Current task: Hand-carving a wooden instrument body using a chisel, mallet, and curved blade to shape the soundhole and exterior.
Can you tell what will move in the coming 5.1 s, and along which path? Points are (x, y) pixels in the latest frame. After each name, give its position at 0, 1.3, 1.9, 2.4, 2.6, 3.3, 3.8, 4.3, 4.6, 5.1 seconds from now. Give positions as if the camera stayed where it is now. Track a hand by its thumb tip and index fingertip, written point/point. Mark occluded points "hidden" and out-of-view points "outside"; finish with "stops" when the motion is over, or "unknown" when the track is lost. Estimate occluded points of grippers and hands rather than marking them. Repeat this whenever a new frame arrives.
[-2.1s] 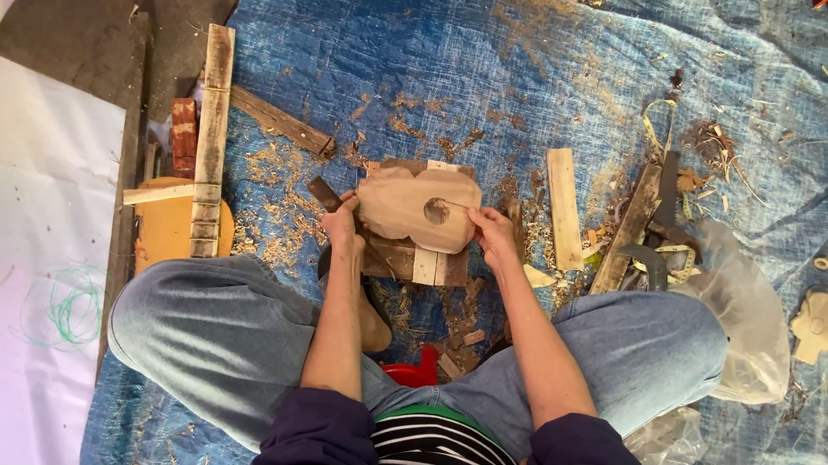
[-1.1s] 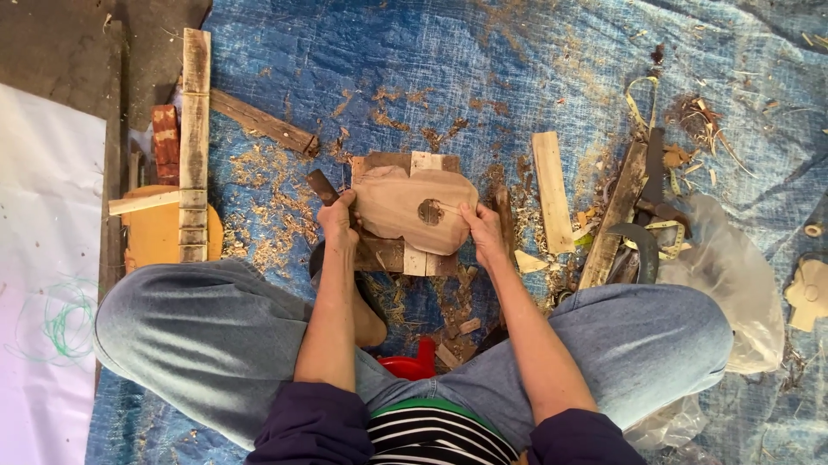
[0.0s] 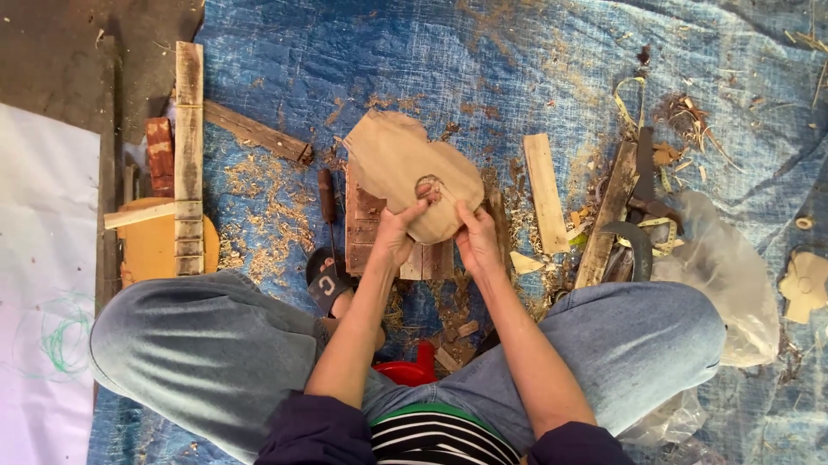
guitar-shaped wooden board with soundhole: (413, 174) (411, 189) (311, 142) (271, 136) (258, 141) (374, 153) (411, 174) (421, 168) (423, 173) (369, 145)
chisel with dark wooden handle: (330, 217) (330, 217) hidden hidden hidden (455, 200) (410, 185) (419, 178) (424, 197) (428, 194)
left hand: (428, 205)/(415, 189) (406, 220)/(406, 211) (344, 180)/(341, 181) (309, 171)/(301, 165) (292, 168)/(279, 161) (383, 190)/(359, 167) (400, 201)/(395, 201) (407, 195)/(400, 200) (412, 199)/(403, 198) (384, 183)/(371, 174)
right hand: (463, 201)/(460, 197) (449, 220)/(439, 208) (382, 228)/(371, 225) (322, 198)/(316, 197) (332, 192)/(329, 190) (472, 223)/(467, 204) (434, 208)/(425, 201) (435, 204)/(425, 196) (439, 213)/(429, 201) (449, 216)/(441, 198)

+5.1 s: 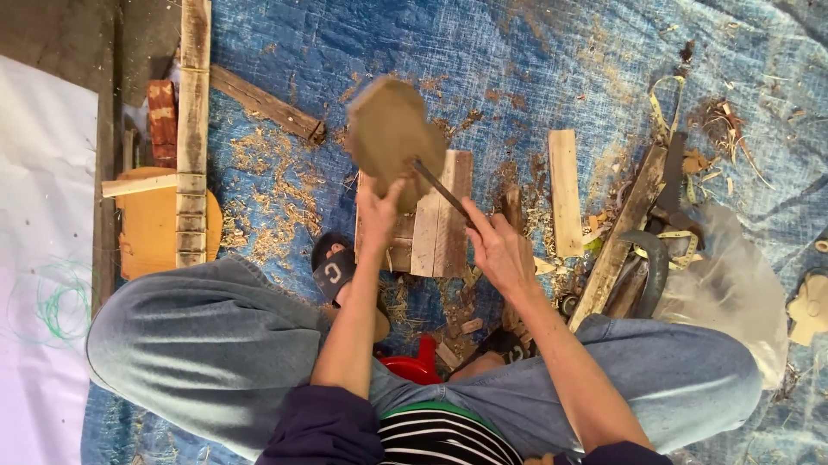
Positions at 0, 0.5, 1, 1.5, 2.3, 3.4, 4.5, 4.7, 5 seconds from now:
guitar-shaped wooden board with soundhole: (393, 139) (387, 149) (419, 154) (442, 160) (438, 165) (418, 163) (406, 156) (415, 159) (422, 158)
chisel with dark wooden handle: (455, 204) (468, 280) stops
left hand: (405, 182)/(393, 171) (400, 180)/(381, 165) (427, 189)/(415, 174) (454, 210)/(445, 185) (453, 209)/(442, 188) (433, 201)/(422, 181) (416, 203)/(411, 189) (425, 203)/(421, 189) (432, 205)/(427, 192)
right hand: (471, 226)/(465, 205) (480, 202)/(473, 196) (480, 199)/(477, 208) (492, 198)/(486, 193) (502, 193)/(490, 189) (519, 186)/(498, 178) (486, 199)/(480, 194) (472, 208)/(470, 202) (475, 207)/(475, 199)

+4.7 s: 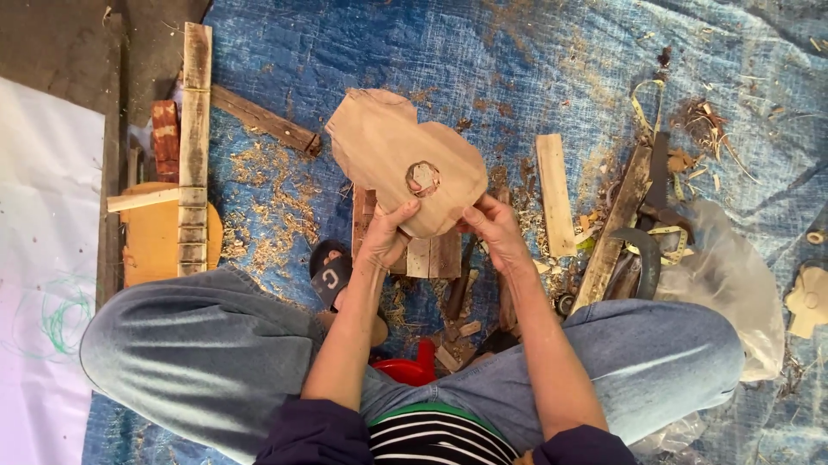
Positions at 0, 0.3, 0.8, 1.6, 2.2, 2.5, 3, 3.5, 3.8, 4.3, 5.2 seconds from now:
guitar-shaped wooden board with soundhole: (408, 160) (414, 159) (416, 150) (435, 132) (426, 136) (425, 140) (414, 153) (394, 151) (412, 163) (423, 161) (423, 148)
left hand: (418, 202)/(413, 189) (424, 204)/(420, 192) (427, 204)/(421, 189) (443, 214)/(435, 190) (451, 209)/(432, 185) (449, 208)/(427, 184) (438, 201)/(420, 188) (425, 195)/(402, 185) (425, 187)/(421, 190) (379, 171)/(356, 181) (425, 199)/(417, 187)
right hand: (465, 206)/(463, 201) (468, 205)/(468, 198) (475, 200)/(472, 194) (492, 202)/(484, 180) (461, 218)/(461, 201) (464, 214)/(465, 200) (455, 209)/(456, 201) (460, 213)/(482, 171) (457, 205)/(445, 192) (468, 202)/(466, 199) (466, 202)/(465, 203)

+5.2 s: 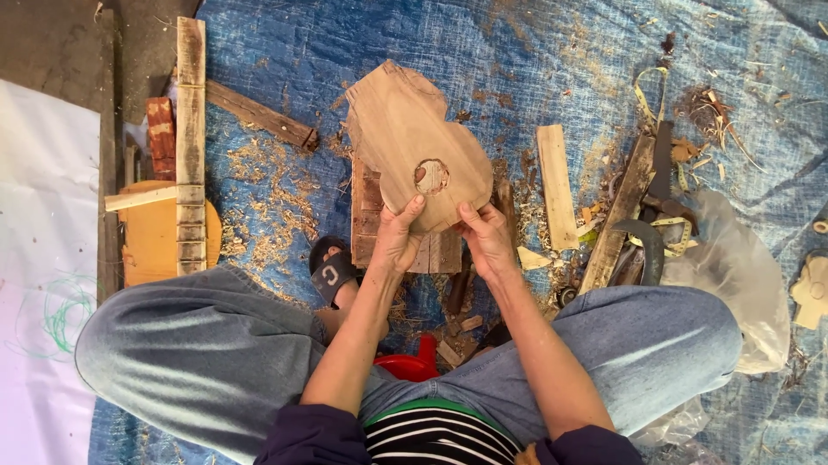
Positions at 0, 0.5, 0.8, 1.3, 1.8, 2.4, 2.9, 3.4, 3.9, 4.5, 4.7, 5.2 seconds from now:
guitar-shaped wooden board with soundhole: (418, 147) (414, 145) (416, 149) (413, 147) (416, 146) (420, 142) (420, 146) (425, 146) (439, 131) (416, 132) stops
left hand: (422, 199)/(413, 187) (418, 192)/(411, 184) (419, 193)/(412, 186) (415, 193)/(409, 185) (419, 194)/(414, 187) (423, 201)/(417, 189) (426, 203)/(416, 188) (433, 201)/(422, 191) (438, 203)/(428, 188) (451, 192)/(439, 181) (430, 184)/(426, 190) (432, 178)/(427, 186)
right hand: (463, 201)/(462, 202) (450, 208)/(451, 209) (445, 210)/(446, 218) (467, 193)/(457, 201) (458, 199)/(454, 201) (468, 197)/(466, 190) (466, 197)/(467, 205) (458, 204)/(457, 202) (483, 198)/(485, 185) (465, 211)/(468, 201) stops

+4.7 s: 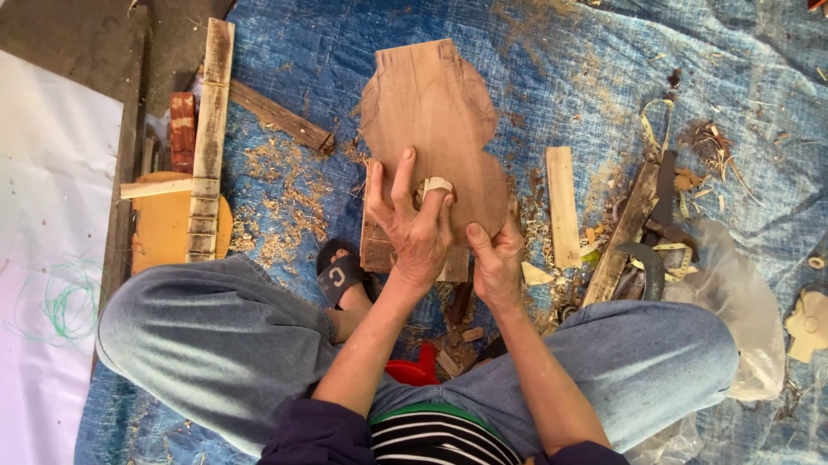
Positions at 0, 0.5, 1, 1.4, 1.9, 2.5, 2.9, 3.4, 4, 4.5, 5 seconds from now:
guitar-shaped wooden board with soundhole: (432, 139) (433, 139) (455, 150) (454, 142) (455, 133) (468, 139) (420, 226) (413, 230) (423, 197) (409, 210) (409, 207)
left hand: (449, 191)/(443, 196) (451, 185)/(444, 193) (449, 209)/(438, 199) (454, 205)/(443, 199) (453, 206)/(442, 200) (444, 211)/(436, 196) (408, 184)/(411, 176) (385, 178)/(402, 175) (348, 186)/(370, 183) (374, 213)/(358, 217) (451, 235)/(447, 204)
right hand: (473, 221)/(475, 214) (473, 216)/(476, 212) (484, 209)/(486, 201) (471, 218)/(473, 207) (462, 221)/(469, 206) (482, 216)/(490, 201) (484, 213)/(486, 207) (480, 209)/(477, 211) (469, 211)/(471, 208) (444, 219)/(468, 234) (455, 215)/(470, 226)

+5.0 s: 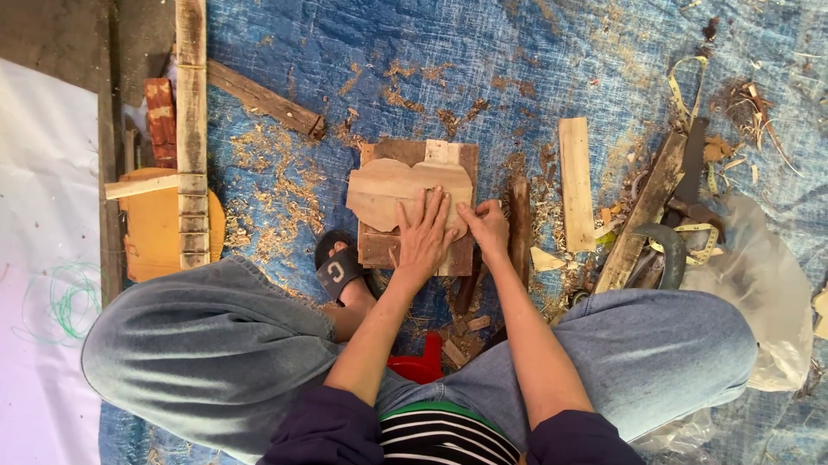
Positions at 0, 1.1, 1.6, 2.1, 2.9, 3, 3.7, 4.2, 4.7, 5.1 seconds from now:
small triangular wood offcut: (545, 260) (545, 260) (545, 260) (545, 260) (545, 260) (545, 260) (545, 260) (529, 256) (516, 197) (461, 197)
left hand: (454, 227)/(450, 194) (460, 222)/(461, 189) (462, 220)/(463, 188) (461, 218)/(462, 187) (460, 226)/(459, 194) (460, 226)/(458, 194) (462, 238)/(457, 207) stops
right hand: (459, 204)/(475, 213) (459, 202)/(470, 216) (461, 201)/(470, 214) (521, 218)/(520, 222) (558, 233)/(588, 235) (570, 231)/(595, 226) (527, 245)/(545, 238) (518, 256)/(536, 252) (518, 198)/(527, 182) (467, 200)/(474, 187)

